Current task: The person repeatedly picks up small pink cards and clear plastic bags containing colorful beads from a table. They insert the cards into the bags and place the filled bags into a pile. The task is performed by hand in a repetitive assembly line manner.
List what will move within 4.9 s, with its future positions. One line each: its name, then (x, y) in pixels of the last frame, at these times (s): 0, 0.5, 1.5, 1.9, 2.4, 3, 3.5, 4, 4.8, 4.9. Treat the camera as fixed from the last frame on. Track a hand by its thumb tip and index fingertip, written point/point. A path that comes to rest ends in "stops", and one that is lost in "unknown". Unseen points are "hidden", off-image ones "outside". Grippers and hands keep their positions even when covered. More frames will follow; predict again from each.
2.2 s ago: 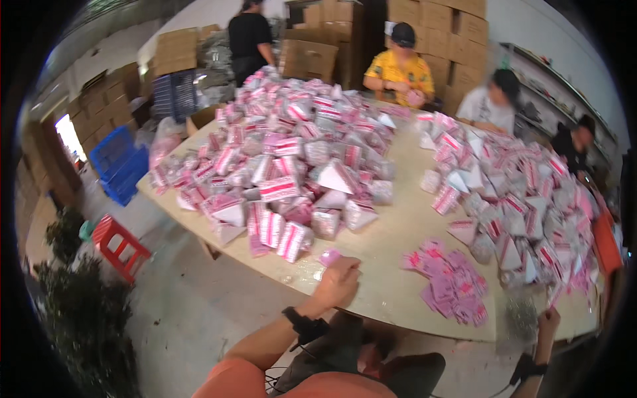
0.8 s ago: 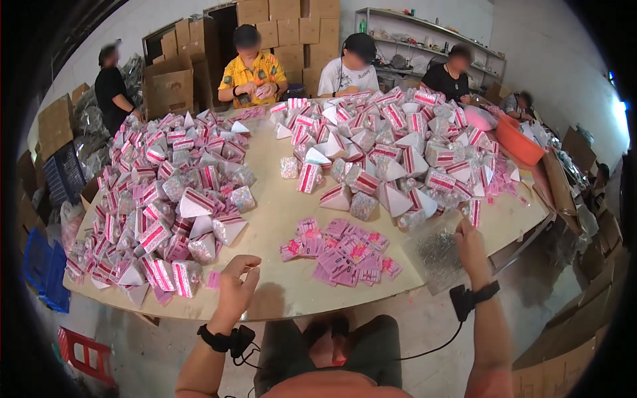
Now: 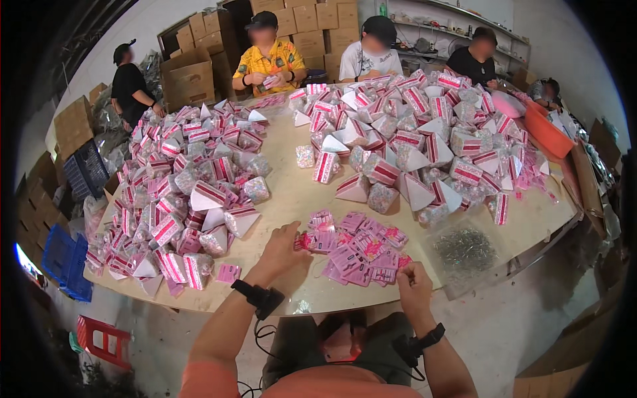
small pink card: (304, 241) (295, 248) (331, 317) (329, 323) (338, 333) (344, 334) hidden hidden (364, 314) (363, 314)
left hand: (306, 251)/(298, 227) (297, 262)/(293, 238) (325, 293)/(320, 290) (317, 293)/(311, 295) (320, 320)/(330, 290) (319, 315)/(319, 301) (323, 296)/(318, 302) (316, 260)/(313, 266) (332, 177)/(318, 162) (330, 174)/(315, 161)
right hand: (401, 274)/(403, 273) (400, 271)/(403, 270) (335, 287)/(337, 285) (328, 292)/(324, 291) (330, 305)/(327, 309) (330, 306)/(328, 311) (328, 308)/(329, 299) (346, 292)/(344, 288) (369, 285)/(362, 284) (369, 285)/(361, 284)

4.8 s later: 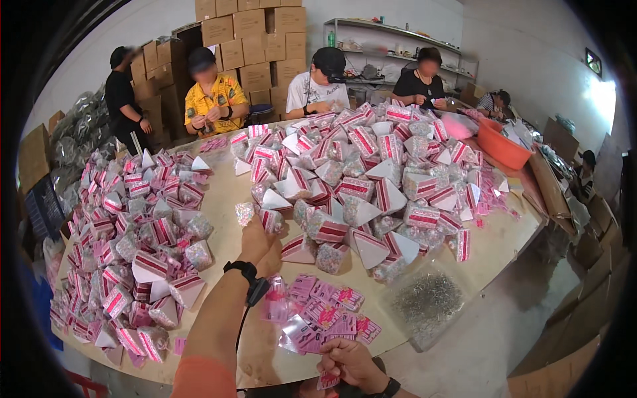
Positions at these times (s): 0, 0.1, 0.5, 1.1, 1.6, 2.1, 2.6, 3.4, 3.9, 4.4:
cake-slice-shaped packet with colorful beads: (271, 221) (268, 219) (228, 284) (225, 363) (217, 383) (222, 383) stops
left hand: (277, 234)/(260, 218) (273, 232)/(257, 218) (240, 297)/(235, 272) (259, 370)/(230, 336) (263, 380)/(227, 342) (269, 380)/(228, 344) (269, 377)/(227, 345) (271, 376)/(232, 344) (263, 378)/(227, 350) (261, 373)/(231, 352)
right hand: (329, 351)/(321, 350) (329, 351)/(320, 350) (327, 347)/(319, 345) (276, 392)/(270, 379) (271, 392)/(268, 386) (277, 388)/(275, 385) (277, 386)/(274, 381) (280, 384)/(275, 377) (280, 383)/(282, 384) (282, 379)/(283, 381)

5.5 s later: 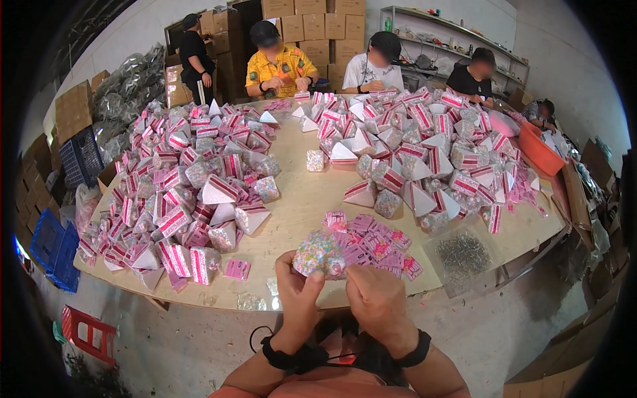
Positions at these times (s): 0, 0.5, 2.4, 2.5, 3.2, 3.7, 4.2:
cake-slice-shaped packet with colorful beads: (320, 256) (325, 261) (323, 264) (322, 265) (322, 264) (329, 261) (333, 263)
left hand: (325, 272)/(302, 253) (329, 278)/(314, 253) (326, 286)/(302, 255) (327, 288)/(299, 256) (328, 286)/(302, 254) (324, 277)/(312, 255) (327, 279)/(318, 258)
right hand: (352, 279)/(353, 279) (353, 277)/(354, 279) (351, 280)/(347, 279) (352, 281)/(348, 280) (354, 281)/(349, 279) (355, 276)/(351, 265) (354, 281)/(348, 281)

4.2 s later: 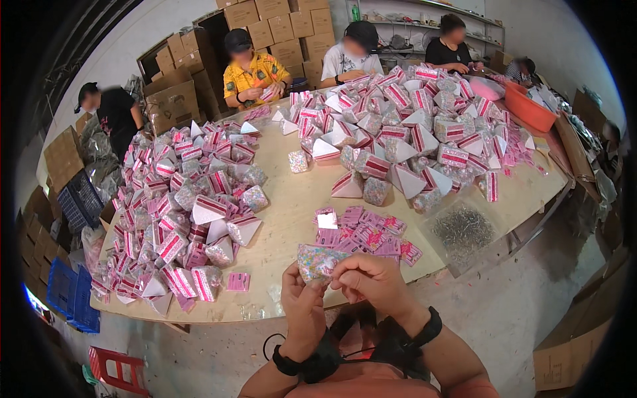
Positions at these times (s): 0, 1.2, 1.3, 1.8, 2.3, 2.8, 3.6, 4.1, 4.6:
cake-slice-shaped packet with colorful beads: (320, 263) (312, 263) (312, 263) (312, 263) (313, 263) (316, 263) (302, 261) (307, 256) (156, 183)
small pink card: hidden (367, 308) (366, 307) (367, 307) hidden hidden (351, 301) (353, 295) hidden
left hand: (316, 279)/(306, 259) (318, 284)/(291, 257) (318, 284)/(291, 257) (321, 285)/(289, 258) (327, 287)/(289, 256) (328, 286)/(295, 254) (312, 280)/(286, 257) (311, 270)/(292, 253) (168, 206)/(165, 195)
right hand: (342, 277)/(337, 278) (343, 276)/(338, 275) (342, 276)/(338, 275) (345, 276)/(340, 275) (346, 271)/(344, 274) (348, 271)/(348, 276) (334, 272)/(332, 267) (341, 270)/(338, 267) (378, 269)/(374, 268)

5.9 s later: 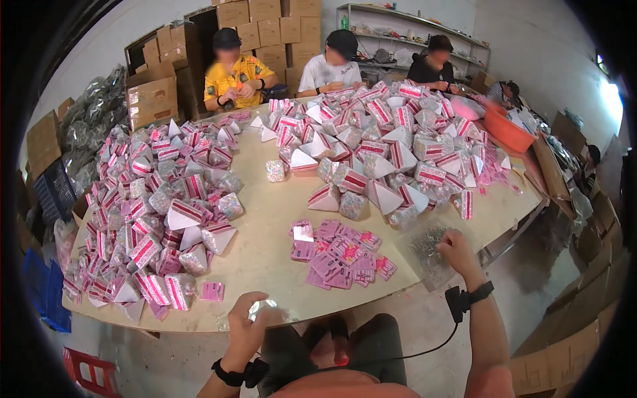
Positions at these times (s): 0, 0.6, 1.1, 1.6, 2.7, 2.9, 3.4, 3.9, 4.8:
small pink card: hidden hidden hidden (330, 275) (314, 275) (314, 284) (331, 302) (327, 310) (333, 331)
left hand: (265, 309)/(263, 298) outside outside (314, 277)/(332, 262) (307, 288)/(308, 257) (311, 301)/(311, 267) (325, 289)/(324, 281) (323, 285)/(317, 287) (324, 304)/(315, 305)
right hand: (441, 246)/(446, 246) (444, 248)/(443, 244) (446, 235)/(445, 238) (437, 245)/(436, 249) (356, 274)/(354, 274) (356, 265)/(350, 265) (336, 274)/(332, 273) (333, 281)/(326, 291) (325, 297)/(322, 299)

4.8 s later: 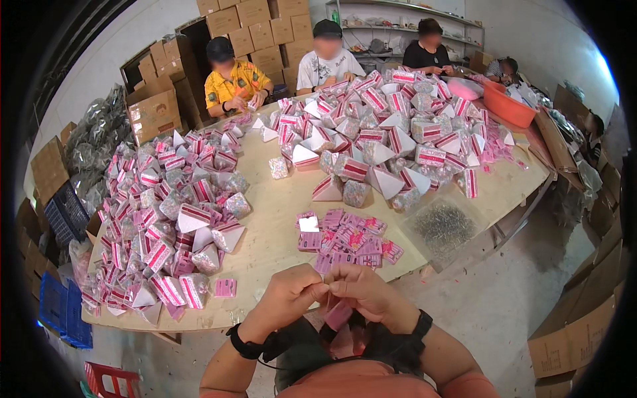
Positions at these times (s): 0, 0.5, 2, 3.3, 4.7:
cake-slice-shaped packet with colorful beads: (279, 168) (279, 168) (279, 168) (277, 163) (256, 253)
small pink card: (338, 315) (368, 323) (370, 319) hidden hidden
left hand: (328, 288)/(319, 290) (330, 287)/(323, 295) (329, 296)/(329, 291) (288, 164)/(271, 159) (285, 271)/(260, 249)
right hand: (329, 282)/(326, 284) (330, 294)/(330, 289) (338, 288)/(335, 296) (353, 285)/(347, 286) (310, 279)/(305, 269)

